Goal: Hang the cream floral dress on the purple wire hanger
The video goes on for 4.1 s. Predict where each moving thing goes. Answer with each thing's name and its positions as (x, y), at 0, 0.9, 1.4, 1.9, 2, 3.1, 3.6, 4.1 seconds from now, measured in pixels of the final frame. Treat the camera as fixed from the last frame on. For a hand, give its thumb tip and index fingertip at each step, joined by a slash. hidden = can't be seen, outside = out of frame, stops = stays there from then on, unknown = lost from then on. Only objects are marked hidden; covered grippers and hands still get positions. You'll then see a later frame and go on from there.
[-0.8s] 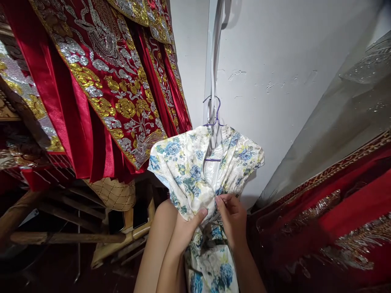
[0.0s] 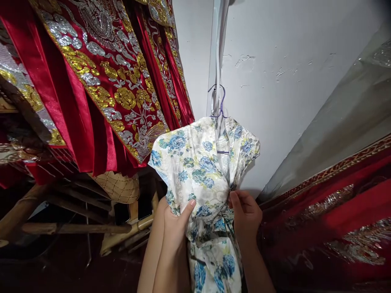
cream floral dress: (206, 197) (210, 196) (216, 185) (215, 186) (215, 186) (222, 191) (215, 194) (222, 211)
left hand: (194, 200)/(184, 188) (180, 196)/(170, 192) (211, 202)/(209, 199) (214, 206)/(215, 204) (216, 207)/(217, 206) (223, 128)/(224, 131) (162, 152)/(164, 154) (187, 186)/(186, 188)
right hand: (233, 193)/(232, 196) (224, 197)/(223, 203) (213, 199)/(211, 204) (219, 194)/(218, 197) (222, 191)/(221, 195) (225, 135)/(226, 137) (224, 180)/(225, 188) (229, 210)/(237, 222)

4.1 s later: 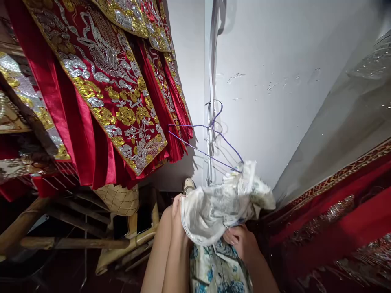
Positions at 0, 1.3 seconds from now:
right hand: (227, 224)/(236, 237) (240, 152)/(239, 148)

